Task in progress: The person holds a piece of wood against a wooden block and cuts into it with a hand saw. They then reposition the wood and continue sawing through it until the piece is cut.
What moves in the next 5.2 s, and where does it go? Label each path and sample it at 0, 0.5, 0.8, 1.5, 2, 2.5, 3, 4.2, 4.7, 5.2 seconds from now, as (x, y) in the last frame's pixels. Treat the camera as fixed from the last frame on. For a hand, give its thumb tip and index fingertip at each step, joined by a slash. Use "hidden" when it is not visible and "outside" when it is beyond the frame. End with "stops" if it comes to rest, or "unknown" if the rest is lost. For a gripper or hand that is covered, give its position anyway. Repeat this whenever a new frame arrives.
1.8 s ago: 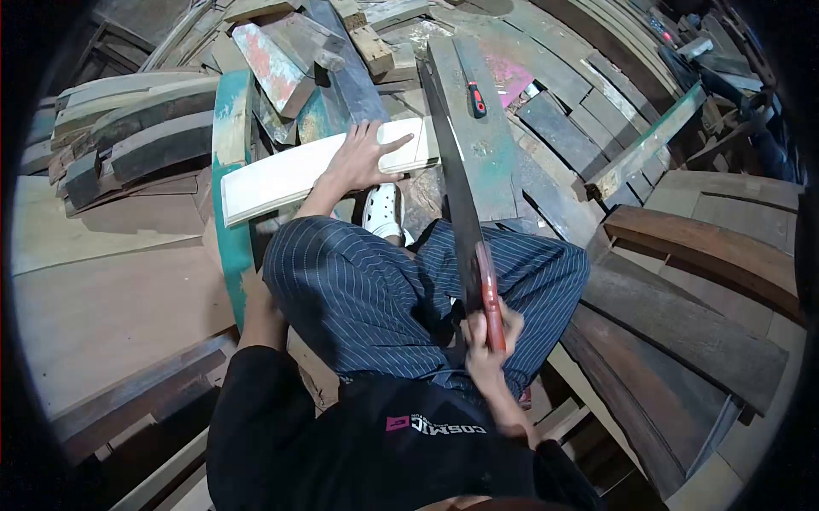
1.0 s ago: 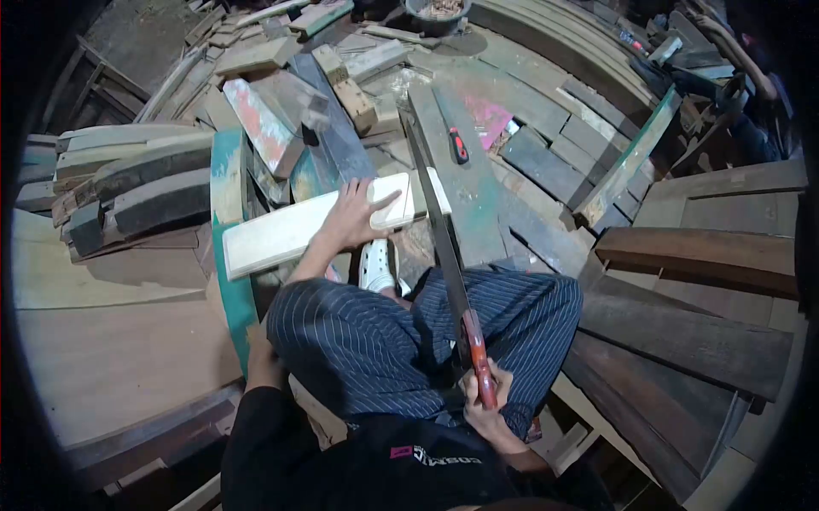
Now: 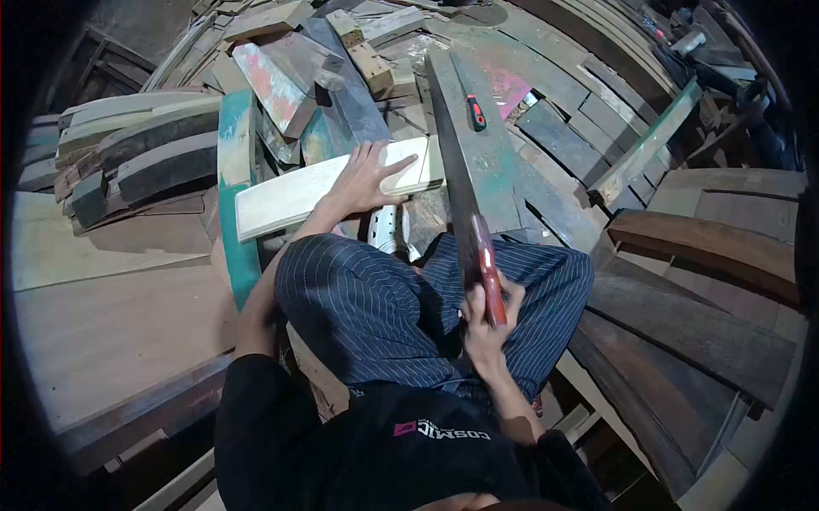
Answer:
hand saw with red-brown handle: (462, 198) (457, 167) (466, 234) (472, 213) (464, 170) (476, 246) (489, 234) (452, 245) (400, 238) (413, 241)
pale cream wooden plank: (340, 183) (348, 194) (351, 189) (343, 193) (342, 194) (338, 193) (342, 198) (321, 200) stops
left hand: (402, 200)/(416, 156) (406, 208)/(420, 169) (404, 200)/(419, 159) (406, 203)/(416, 157) (404, 207)/(420, 164) (403, 203)/(412, 151) (399, 202)/(414, 156) (358, 206)/(362, 162) (364, 205)/(368, 163) (366, 205)/(367, 165)
right hand: (467, 290)/(487, 275) (463, 240)/(479, 226) (478, 341)/(500, 331) (494, 299)/(504, 289) (471, 234)/(484, 224) (496, 350)/(511, 338) (514, 329)/(531, 315) (469, 353)/(495, 332) (412, 364)/(442, 337) (445, 353)/(472, 319)

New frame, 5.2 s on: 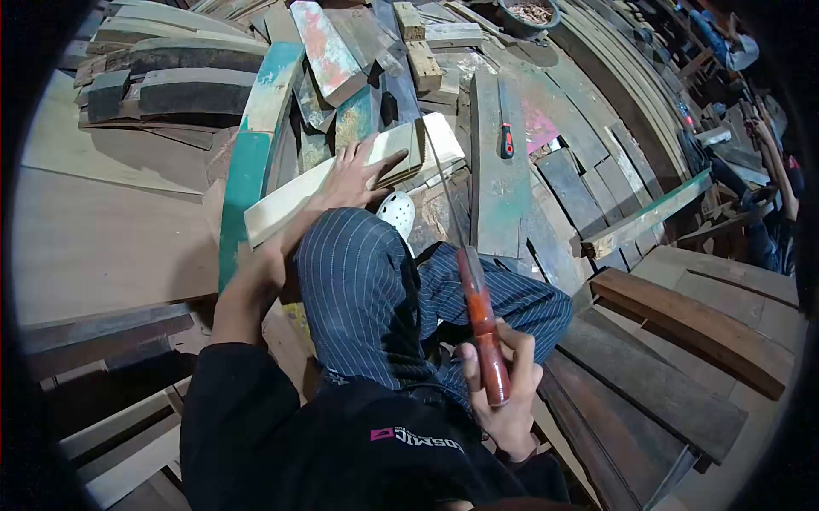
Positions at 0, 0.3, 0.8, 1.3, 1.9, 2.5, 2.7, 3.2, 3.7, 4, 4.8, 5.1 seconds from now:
hand saw with red-brown handle: (458, 236) (449, 171) (449, 202) (468, 251) (473, 269) (464, 284) (460, 204) (470, 259) (462, 287) (466, 255) (501, 272) (527, 260)
pale cream wooden plank: (351, 176) (352, 175) (353, 176) (354, 174) (357, 174) (359, 171) (358, 170) (362, 171) (362, 170) (372, 153) (373, 162) (356, 172)
left hand: (389, 193)/(403, 155) (389, 192)/(405, 155) (388, 191)/(407, 156) (390, 190)/(406, 155) (383, 190)/(405, 155) (382, 192)/(405, 155) (381, 192)/(406, 156) (388, 191)/(409, 156) (390, 192)/(409, 156) (384, 178)/(397, 141) (399, 187)/(418, 151) (424, 189)/(445, 164)
right hand: (460, 347)/(494, 321) (468, 262)/(491, 244) (447, 306)/(472, 285) (469, 375)/(507, 351) (471, 392)/(507, 369) (458, 395)/(478, 386) (456, 288)/(475, 285) (469, 374)/(486, 368) (457, 400)/(473, 397) (460, 355)/(479, 355) (512, 391)/(529, 389) (547, 362)/(551, 367)

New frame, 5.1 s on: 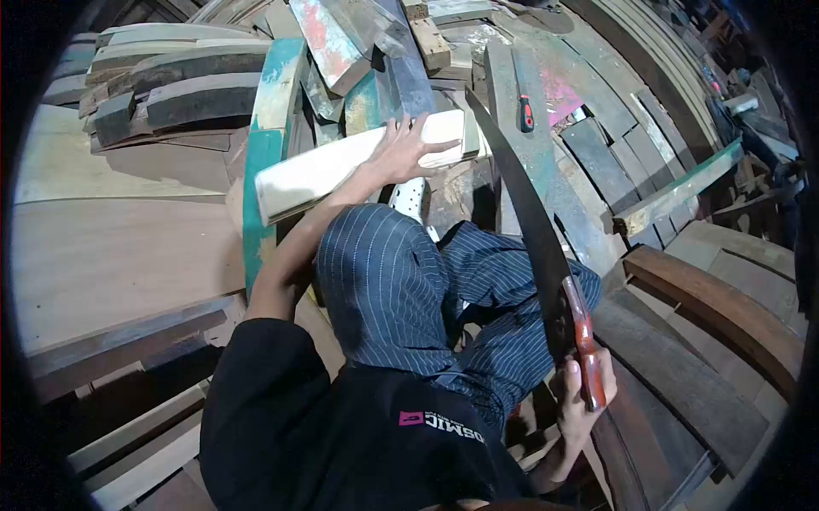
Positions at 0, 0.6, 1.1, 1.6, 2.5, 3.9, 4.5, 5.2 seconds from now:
hand saw with red-brown handle: (544, 245) (501, 262) (492, 266) (484, 198) (490, 263) (481, 235) (485, 187) (488, 188)
pale cream wooden plank: (366, 160) (370, 161) (381, 150) (381, 148) (393, 136) (378, 140) stops
left hand: (438, 171)/(457, 143) (412, 178)/(432, 147) (406, 172)/(423, 133) (404, 174)/(430, 138) (406, 174)/(429, 131) (421, 154)/(411, 98) (417, 152)/(415, 102) (417, 153)/(416, 103)
right hand: (564, 358)/(569, 363) (498, 384)/(516, 382) (483, 396)/(511, 390) (477, 294)/(495, 293) (474, 387)/(501, 374) (471, 366)/(495, 361) (462, 293)/(490, 276) (473, 287)/(496, 265)

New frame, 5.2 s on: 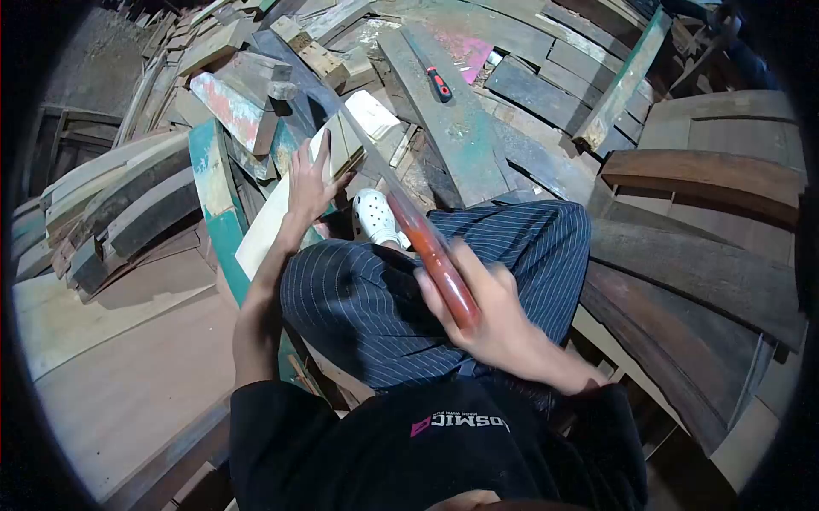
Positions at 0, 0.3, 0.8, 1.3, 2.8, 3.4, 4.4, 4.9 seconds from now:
hand saw with red-brown handle: (392, 189) (391, 189) (346, 118) (383, 150) (409, 218) (403, 220) (399, 214) (391, 202)
pale cream wooden plank: (307, 179) (308, 178) (308, 179) (311, 175) (182, 376) (182, 376) (306, 190) (314, 181)
left hand: (349, 174)/(324, 131) (350, 173)/(326, 129) (351, 175)/(329, 132) (347, 176)/(330, 132) (120, 422)/(130, 195) (198, 358)/(188, 248) (362, 177)/(326, 129) (354, 187)/(330, 131)
right hand: (421, 287)/(433, 257) (417, 291)/(431, 262) (373, 206)/(384, 187) (408, 237)/(417, 212) (453, 301)/(473, 306) (452, 304)/(473, 307) (430, 319)/(453, 309) (427, 330)/(446, 296)

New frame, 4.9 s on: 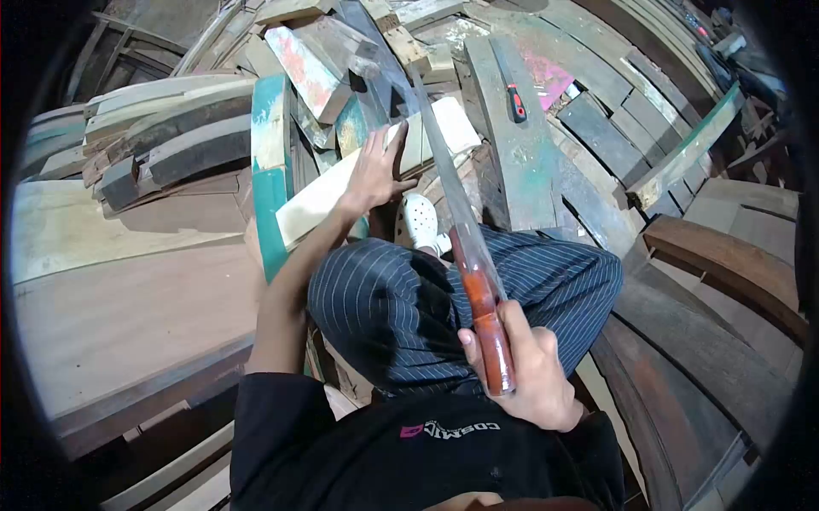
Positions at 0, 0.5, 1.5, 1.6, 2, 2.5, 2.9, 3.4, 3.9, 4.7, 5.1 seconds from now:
hand saw with red-brown handle: (461, 217) (465, 213) (479, 212) (474, 220) (482, 190) (443, 201) (445, 207) (477, 184) (479, 220) (485, 241) (464, 183)
pale cream wooden plank: (376, 166) (372, 171) (358, 179) (361, 178) (358, 179) (365, 173) (372, 170) (372, 172) (374, 171) (383, 164) (387, 158)
right hand: (460, 346)/(486, 320) (471, 333)/(500, 324) (488, 307)/(515, 297) (484, 320)/(513, 312) (516, 296)/(531, 297) (465, 331)/(491, 313) (447, 335)/(467, 303) (497, 287)/(519, 289) (496, 314)/(508, 313) (508, 335)/(516, 339) (472, 262)/(480, 254)

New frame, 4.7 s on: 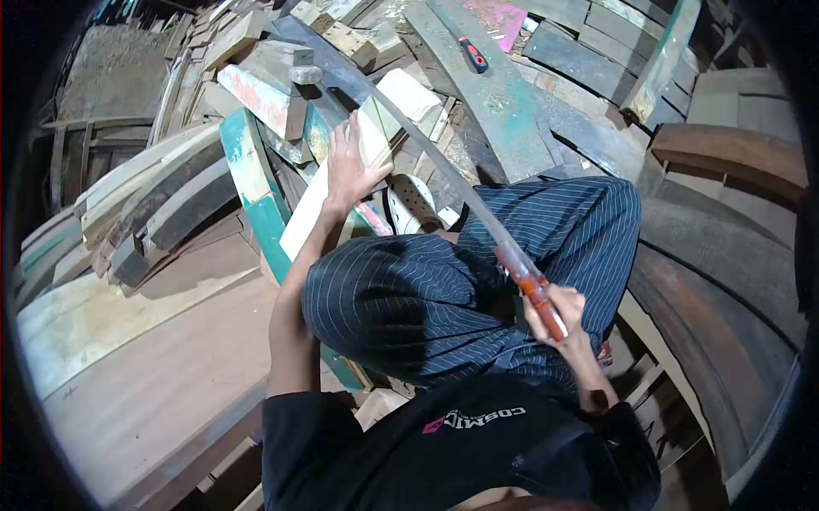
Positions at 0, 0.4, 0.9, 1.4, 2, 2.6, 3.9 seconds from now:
hand saw with red-brown handle: (473, 204) (426, 151) (490, 227) (416, 147) (388, 117) (403, 129) (431, 167)
right hand: (526, 298)/(536, 300) (463, 231)/(469, 220) (532, 316)/(535, 307) (447, 231)/(457, 216) (424, 194)/(427, 177) (439, 207)/(443, 193) (472, 248)/(474, 239)

